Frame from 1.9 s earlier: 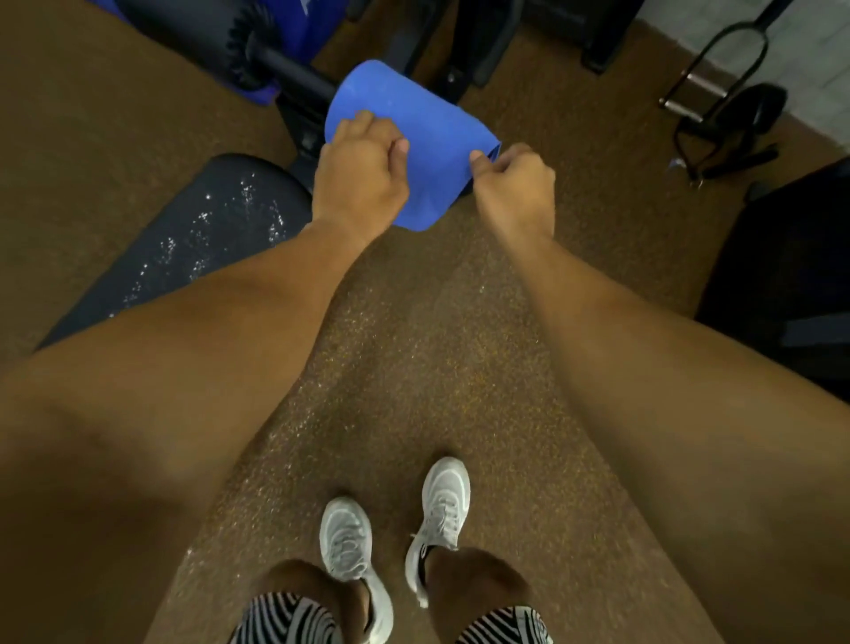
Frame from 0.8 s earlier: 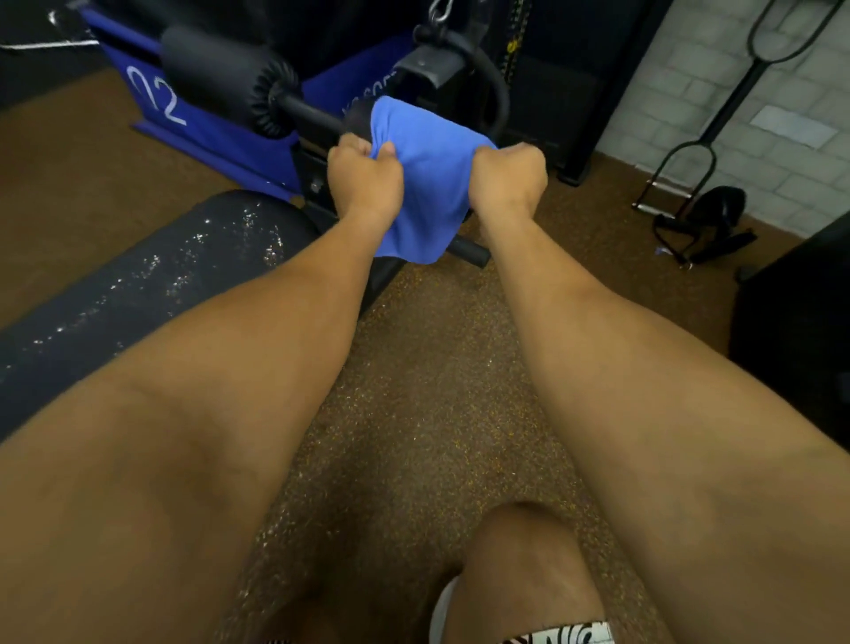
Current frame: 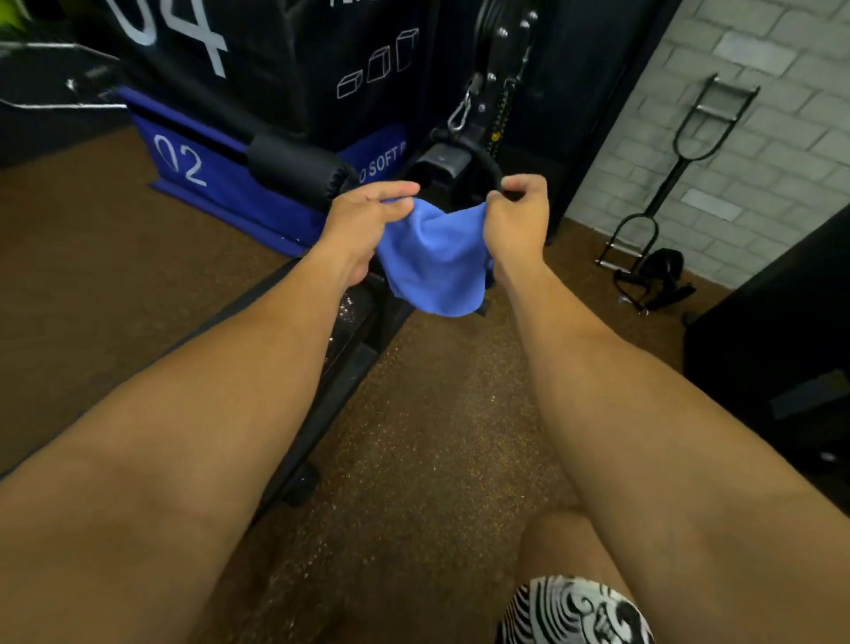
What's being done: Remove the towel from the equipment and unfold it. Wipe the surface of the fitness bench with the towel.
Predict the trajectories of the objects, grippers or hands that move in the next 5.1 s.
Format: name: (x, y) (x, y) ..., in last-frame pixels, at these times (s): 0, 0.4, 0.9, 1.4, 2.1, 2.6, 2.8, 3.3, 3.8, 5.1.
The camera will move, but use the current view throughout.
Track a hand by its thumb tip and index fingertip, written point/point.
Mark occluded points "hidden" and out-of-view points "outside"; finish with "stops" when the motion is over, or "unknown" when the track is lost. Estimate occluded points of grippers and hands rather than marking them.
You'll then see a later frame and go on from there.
blue microfiber towel: (436, 255) (385, 271) (328, 283) (312, 291) (345, 360) (320, 371) (312, 353) (305, 314) (303, 314) (335, 290)
left hand: (410, 207)/(418, 192) (345, 214)/(347, 190) (266, 269)/(250, 222) (239, 273)/(232, 261) (284, 371)/(269, 365) (263, 371)/(260, 374) (248, 340)/(242, 354) (232, 303)/(227, 314) (213, 276)/(216, 298) (212, 268)/(226, 312)
right hand: (500, 196)/(505, 186) (445, 201)/(428, 207) (365, 231)/(363, 213) (370, 237)/(358, 237) (392, 282)/(387, 284) (349, 303)/(351, 308) (335, 286)/(333, 289) (308, 245)/(306, 244) (263, 349)/(259, 297) (315, 279)/(318, 256)

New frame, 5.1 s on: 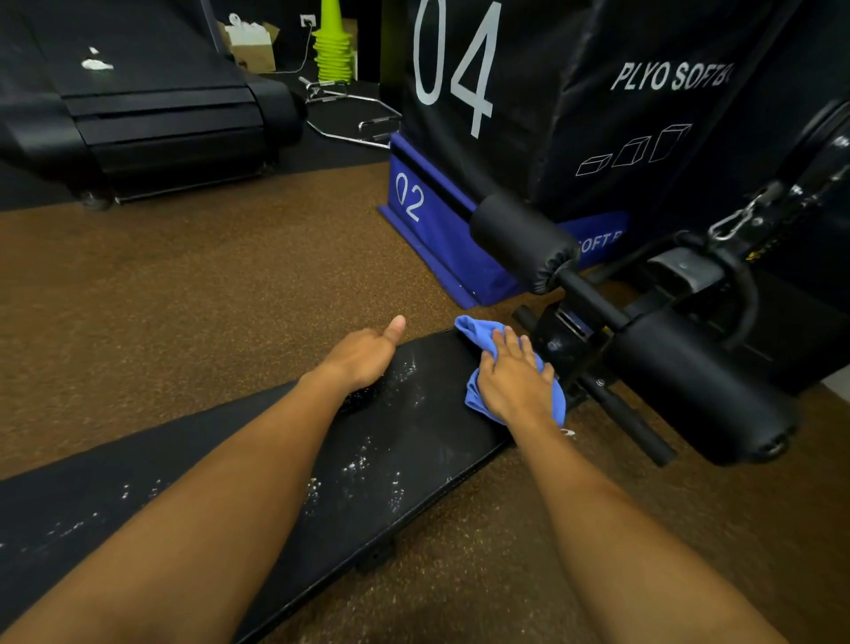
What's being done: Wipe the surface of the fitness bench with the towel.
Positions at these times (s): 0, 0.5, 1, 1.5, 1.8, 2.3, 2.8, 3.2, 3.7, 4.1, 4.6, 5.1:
blue microfiber towel: (506, 373) (456, 366) (481, 358) (462, 378) (438, 357) (494, 346) (480, 343) (391, 373) (458, 344) (395, 369) (471, 348) (518, 372)
left hand: (403, 310)/(392, 351) (397, 305)/(393, 341) (394, 311)/(394, 338) (394, 300)/(387, 335) (394, 307)/(390, 320) (403, 315)/(402, 343) (392, 300)/(390, 321) (368, 302)/(373, 317) (360, 313)/(373, 364) (346, 301)/(361, 336) (369, 311)/(377, 362) (417, 321)/(411, 339)
right hand: (491, 354)/(502, 329) (414, 354)/(423, 326) (452, 340)/(454, 316) (428, 379)/(430, 345) (393, 340)/(405, 347) (487, 321)/(491, 331) (473, 317)/(478, 324) (342, 357)/(345, 353) (450, 317)/(463, 322) (348, 357)/(356, 368) (460, 328)/(466, 327) (524, 345)/(527, 361)

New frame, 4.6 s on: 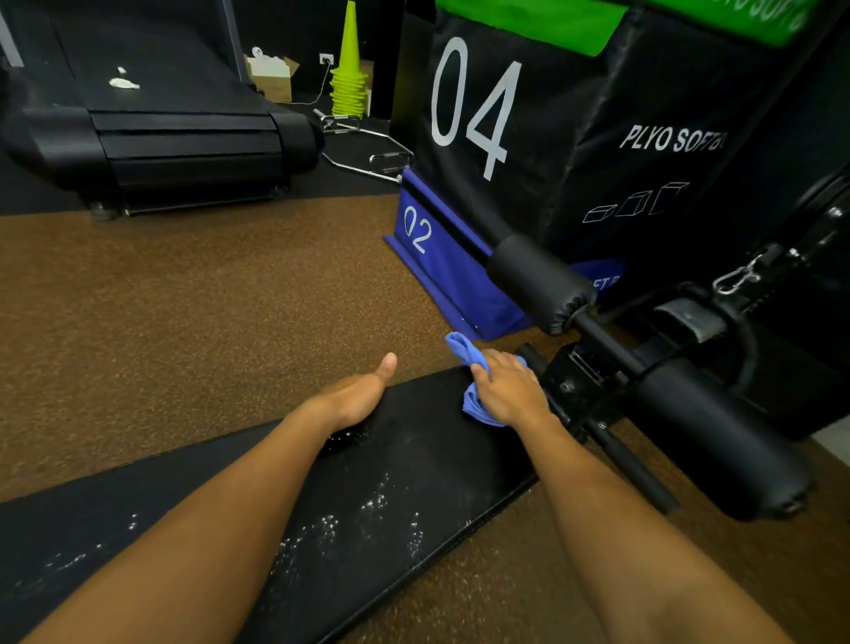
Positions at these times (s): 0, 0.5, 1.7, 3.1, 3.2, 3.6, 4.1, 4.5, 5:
blue microfiber towel: (486, 385) (532, 413) (478, 501) (498, 416) (497, 415) (402, 437) (476, 405) (395, 436) (352, 538)
left hand: (396, 345)/(393, 394) (441, 356)/(429, 373) (425, 372)/(409, 380) (404, 337)/(395, 352) (399, 330)/(393, 348) (363, 330)/(377, 363) (359, 338)/(377, 376) (352, 344)/(350, 378) (364, 350)/(360, 396)
right hand: (478, 364)/(481, 363) (540, 386)/(540, 402) (437, 503)/(464, 458) (464, 399)/(471, 371) (460, 401)/(468, 373) (347, 437)/(349, 396) (436, 385)/(444, 360) (337, 431)/(335, 393) (312, 563)/(297, 505)

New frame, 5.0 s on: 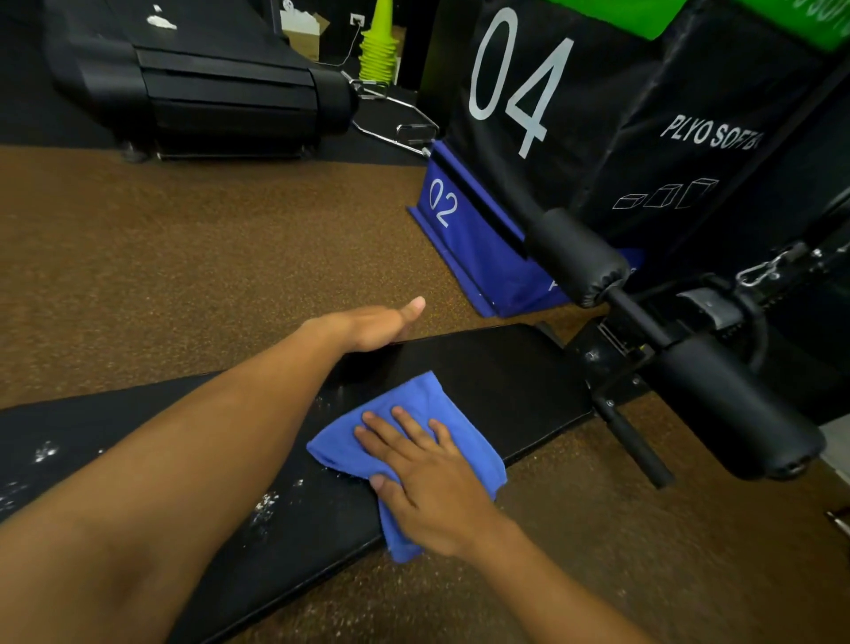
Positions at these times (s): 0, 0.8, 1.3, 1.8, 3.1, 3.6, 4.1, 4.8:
blue microfiber towel: (409, 454) (418, 407) (412, 397) (404, 369) (375, 365) (415, 356) (490, 342) (373, 372)
left hand: (428, 292)/(406, 342) (409, 297)/(393, 344) (401, 285)/(386, 326) (386, 272)/(374, 313) (377, 270)/(372, 309) (381, 271)/(371, 316) (392, 274)/(380, 321) (387, 283)/(375, 305)
right hand: (375, 470)/(360, 423) (377, 406)/(377, 365) (371, 391)/(370, 352) (355, 338)/(364, 353) (324, 343)/(330, 340) (370, 326)/(380, 332) (449, 315)/(461, 327) (354, 330)/(343, 330)

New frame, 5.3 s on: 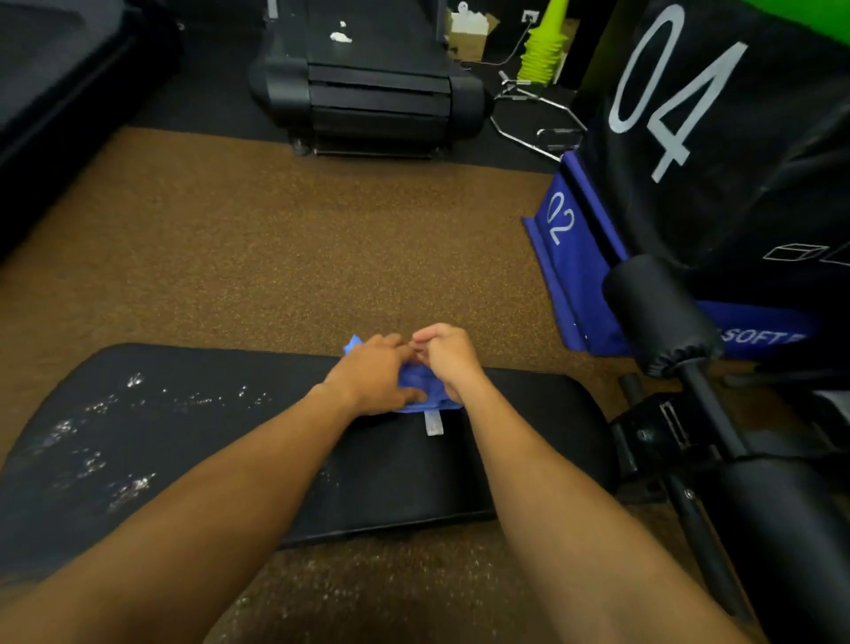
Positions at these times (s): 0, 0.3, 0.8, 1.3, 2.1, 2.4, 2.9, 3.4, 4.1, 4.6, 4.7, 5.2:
blue microfiber towel: (409, 382) (412, 384) (369, 421) (352, 459) (348, 447) (347, 415) (344, 378) (347, 390) (382, 386) (310, 374) (286, 372) (297, 374)
left hand: (421, 393)/(418, 357) (422, 398)/(419, 375) (381, 449)/(374, 437) (357, 432)/(363, 382) (344, 409)/(356, 401) (339, 382)/(354, 372) (349, 344)/(354, 340) (382, 363)/(364, 361) (412, 357)/(394, 366) (320, 339)/(308, 346) (293, 337)/(282, 343) (319, 343)/(309, 353)
right hand: (433, 353)/(414, 343) (446, 361)/(426, 352) (431, 389)/(421, 389) (419, 407)/(420, 411) (424, 345)/(430, 350) (428, 342)/(434, 355) (419, 346)/(439, 359) (417, 344)/(440, 358) (422, 338)/(436, 353) (415, 332)/(428, 363) (409, 331)/(431, 361) (413, 333)/(435, 356)

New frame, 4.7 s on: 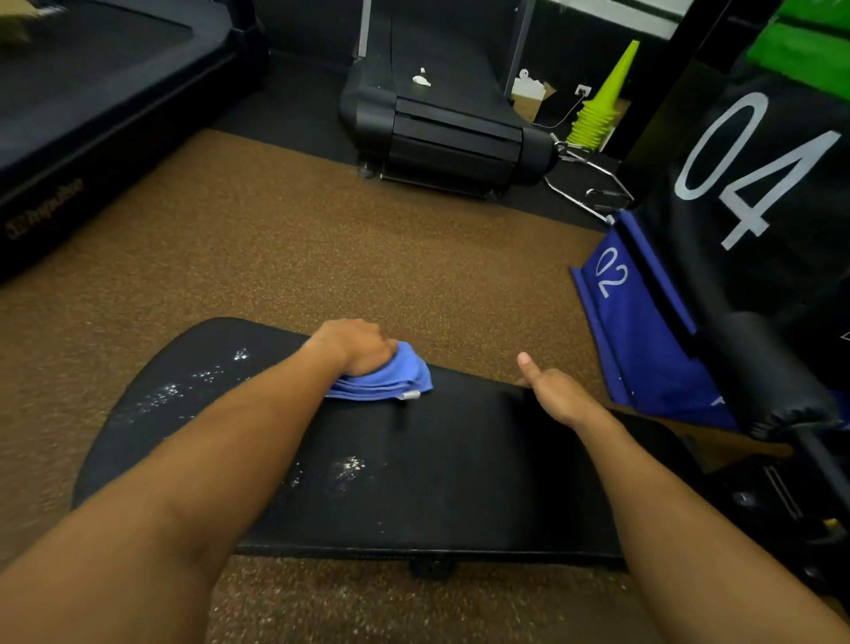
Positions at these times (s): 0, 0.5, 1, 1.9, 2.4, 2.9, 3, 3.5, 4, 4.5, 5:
blue microfiber towel: (377, 373) (387, 377) (444, 387) (421, 402) (426, 403) (425, 425) (420, 418) (418, 512) (419, 547) (409, 525) (429, 505)
left hand: (394, 338)/(373, 343) (417, 349)/(399, 358) (462, 357)/(443, 368) (463, 450)/(440, 377) (453, 435)/(438, 435) (462, 494)/(457, 407) (451, 461)/(451, 405) (458, 584)/(447, 499) (412, 549)/(410, 514) (331, 476)/(332, 445) (188, 448)/(201, 418)
right hand: (518, 349)/(519, 385) (516, 353)/(522, 381) (517, 354)/(520, 385) (535, 357)/(523, 371) (513, 372)/(507, 383) (504, 379)/(499, 385) (503, 379)/(498, 385) (497, 386)/(495, 385) (440, 444)/(434, 431) (385, 573)/(371, 488) (387, 578)/(405, 481)

